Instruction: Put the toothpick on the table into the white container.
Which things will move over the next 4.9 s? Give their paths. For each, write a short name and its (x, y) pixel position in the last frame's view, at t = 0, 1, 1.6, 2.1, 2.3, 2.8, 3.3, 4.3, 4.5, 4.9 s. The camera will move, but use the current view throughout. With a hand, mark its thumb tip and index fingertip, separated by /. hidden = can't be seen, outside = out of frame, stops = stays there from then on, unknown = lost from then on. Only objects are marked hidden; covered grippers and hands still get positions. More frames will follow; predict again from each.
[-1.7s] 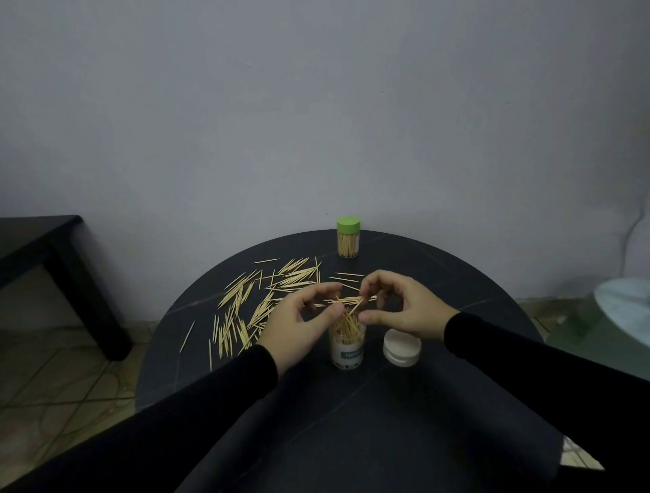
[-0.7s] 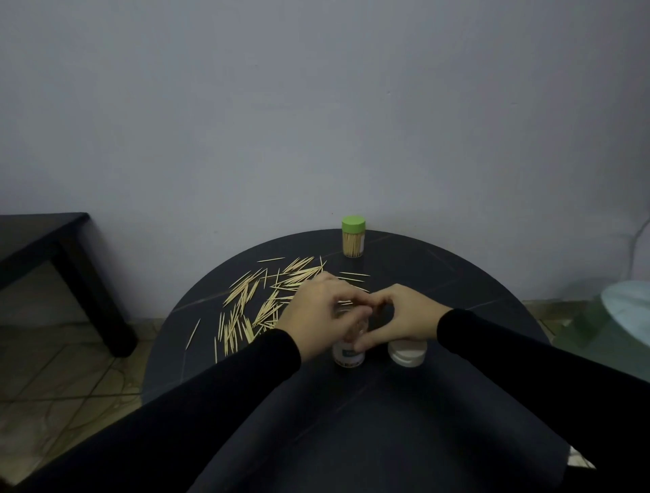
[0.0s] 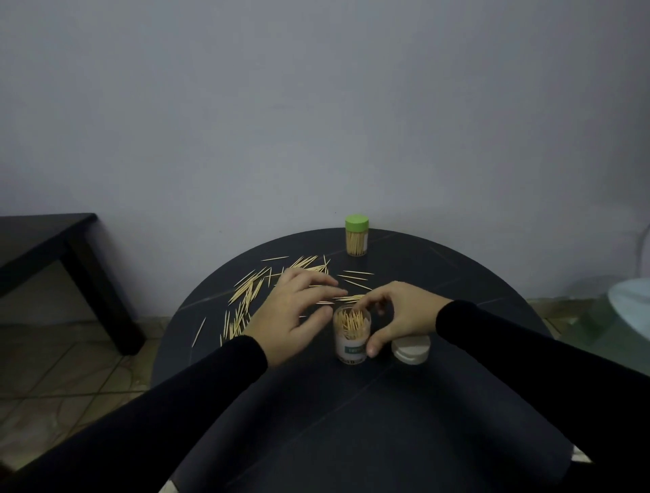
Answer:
small bunch of toothpicks: (353, 278) (347, 275) (349, 278) (352, 293) (356, 295) (363, 292) (363, 297) (368, 263) (361, 272) (364, 261)
wooden toothpick: hidden hidden hidden hidden hidden hidden hidden (345, 273) (348, 295) hidden
left hand: (330, 302)/(346, 291) (333, 279)/(300, 250) (342, 266)/(345, 267) (346, 296)/(346, 278) (349, 297)/(347, 285) (348, 294)/(344, 290) (344, 295)/(338, 288) (341, 248)/(344, 250) (347, 276)/(350, 279) (348, 296)/(351, 276)
right hand: (361, 346)/(347, 313) (348, 280)/(349, 266) (354, 275)/(350, 272) (358, 288)/(356, 286) (361, 289)/(358, 289) (371, 288)/(369, 285) (364, 293)/(366, 292) (364, 263)/(358, 262) (354, 273)/(348, 269) (358, 264)/(353, 262)

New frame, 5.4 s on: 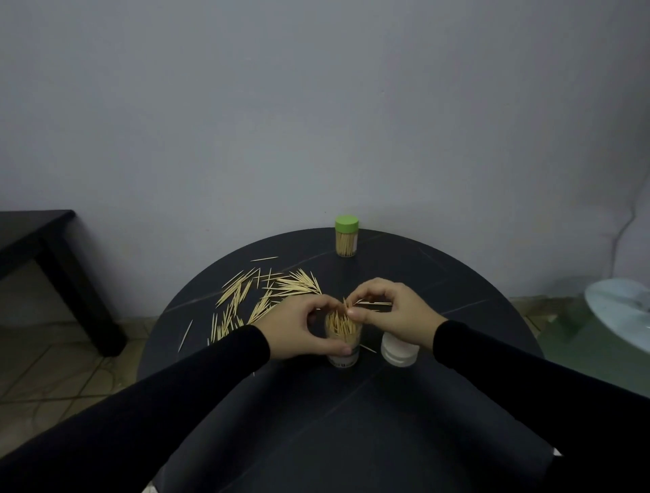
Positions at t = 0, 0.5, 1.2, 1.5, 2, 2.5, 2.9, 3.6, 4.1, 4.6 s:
small bunch of toothpicks: hidden hidden (370, 305) (359, 303) (349, 294) (348, 296) (348, 297) (349, 298) (352, 298) (354, 287)
small bunch of toothpicks: (301, 283) (301, 283) (301, 283) (301, 283) (311, 283) (316, 284) (317, 285) (318, 294) (320, 292) (324, 279)
left hand: (351, 347)/(351, 310) (349, 349)/(352, 309) (328, 300)/(330, 297) (316, 294)/(317, 293) (303, 292)/(322, 270) (303, 289)/(325, 272) (312, 286)/(321, 278) (320, 291)/(319, 286) (322, 289)/(322, 285) (322, 283)/(322, 280)
right hand: (345, 311)/(343, 304) (352, 328)/(335, 308) (362, 306)/(367, 291) (366, 295)/(368, 295) (355, 289)/(352, 285) (353, 289)/(352, 288) (357, 295)/(357, 291) (358, 296)/(360, 289) (359, 302)/(359, 288) (356, 287)/(353, 283)

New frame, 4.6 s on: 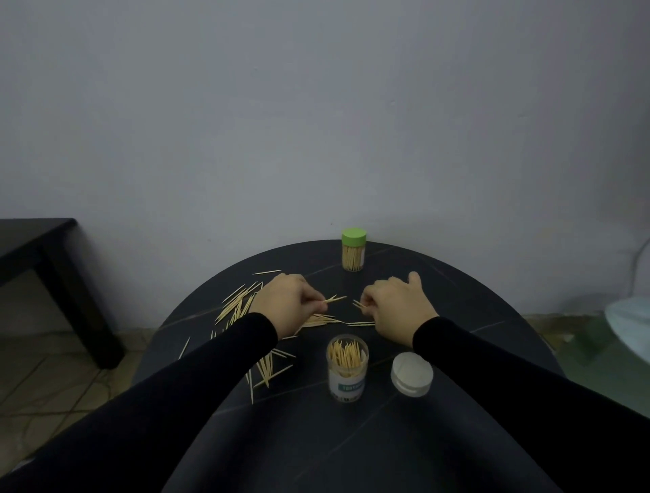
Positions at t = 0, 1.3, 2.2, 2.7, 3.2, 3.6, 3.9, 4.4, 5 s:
small bunch of toothpicks: (361, 305) (352, 342) hidden hidden hidden hidden hidden hidden hidden
small bunch of toothpicks: (330, 301) (346, 316) hidden hidden hidden hidden hidden hidden hidden
left hand: (326, 301)/(327, 298) (349, 314)/(352, 311) (344, 343)/(353, 338) (328, 312)/(339, 301) (308, 321)/(305, 303) (319, 320)/(324, 311) (308, 321)/(310, 316) (301, 319)/(303, 305) (311, 317)/(307, 312)
right hand: (363, 306)/(360, 301) (344, 333)/(347, 336) (346, 371)/(340, 333) (375, 344)/(352, 320) (366, 316)/(365, 312) (343, 315)/(330, 295) (315, 316)/(307, 308) (338, 308)/(335, 307) (345, 312)/(346, 312)

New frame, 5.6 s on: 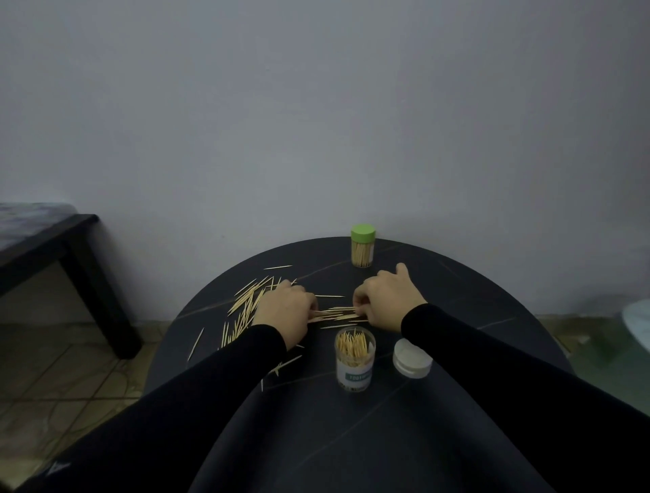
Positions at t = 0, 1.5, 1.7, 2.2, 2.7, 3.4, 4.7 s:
small bunch of toothpicks: (321, 315) (345, 301) (349, 319) (350, 330) hidden hidden hidden
small bunch of toothpicks: (349, 310) (358, 301) (358, 318) (359, 341) hidden hidden hidden
left hand: (316, 304)/(317, 299) (345, 312)/(354, 308) (348, 329)/(353, 323) (353, 308)/(363, 312) (353, 328)/(356, 308) (338, 335)/(356, 325) (331, 316)/(332, 307)
right hand: (355, 303)/(353, 303) (357, 316)/(347, 313) (358, 325)/(350, 321) (357, 333)/(349, 323) (360, 360)/(349, 327) (359, 363)/(348, 326) (350, 309)/(349, 309)

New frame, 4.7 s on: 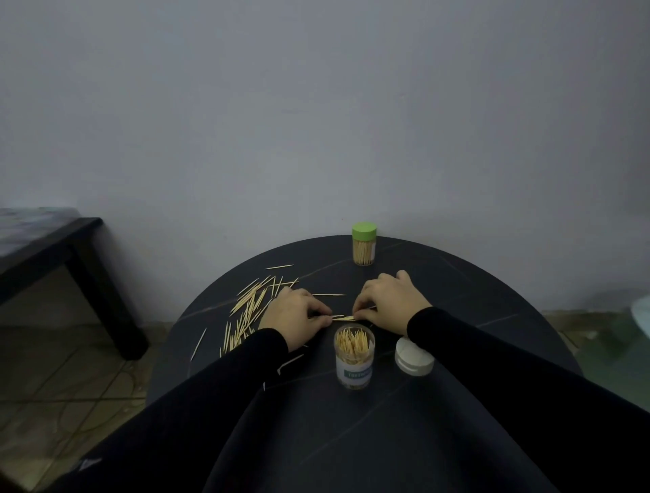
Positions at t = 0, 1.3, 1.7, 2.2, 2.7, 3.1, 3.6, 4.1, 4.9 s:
small bunch of toothpicks: (333, 318) (325, 320) (330, 306) (331, 310) (332, 307) (335, 311) (333, 292) (328, 279) (348, 334)
small bunch of toothpicks: (350, 318) (367, 311) (360, 304) (360, 307) (357, 307) (358, 311) (359, 298) (365, 280) (358, 338)
left hand: (332, 315)/(333, 306) (320, 318)/(318, 291) (328, 304)/(324, 282) (321, 299)/(321, 296) (325, 300)/(322, 297) (326, 304)/(322, 295) (325, 289)/(327, 285) (326, 265)/(333, 263) (339, 318)/(342, 294)
right hand: (352, 308)/(350, 307) (368, 309)/(366, 297) (366, 301)/(361, 289) (372, 303)/(372, 297) (369, 303)/(371, 298) (372, 310)/(371, 298) (365, 295)/(362, 294) (362, 283)/(357, 280) (363, 326)/(358, 315)

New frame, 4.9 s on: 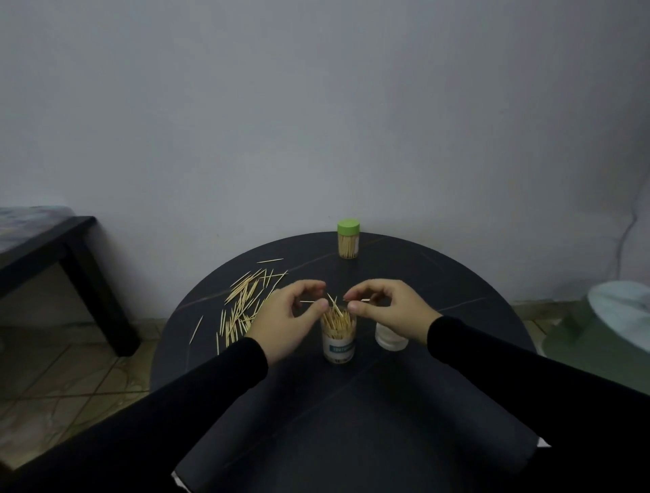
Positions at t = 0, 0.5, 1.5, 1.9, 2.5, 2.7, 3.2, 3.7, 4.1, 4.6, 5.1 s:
small bunch of toothpicks: hidden hidden (271, 337) (264, 325) (294, 316) (298, 303) (302, 300) (297, 300) (302, 299) (303, 300) (306, 273)
small bunch of toothpicks: hidden hidden hidden hidden (301, 301) (310, 302) (320, 298) (311, 297) (321, 296) (328, 294) (335, 266)
left hand: (325, 299)/(328, 279) (346, 315)/(352, 295) (295, 304)/(303, 295) (248, 332)/(272, 315) (289, 314)/(293, 310) (300, 304)/(301, 301) (293, 300)/(294, 297) (291, 298)/(292, 298) (299, 295)/(296, 295) (297, 295)/(296, 292) (301, 277)/(303, 280)
right hand: (346, 306)/(342, 297) (340, 335)/(336, 311) (356, 303)/(346, 293) (359, 294)/(357, 293) (285, 308)/(304, 295) (293, 313)/(304, 294) (326, 294)/(327, 292) (310, 292)/(308, 289) (322, 290)/(315, 285) (328, 287)/(325, 283) (331, 274)/(332, 275)

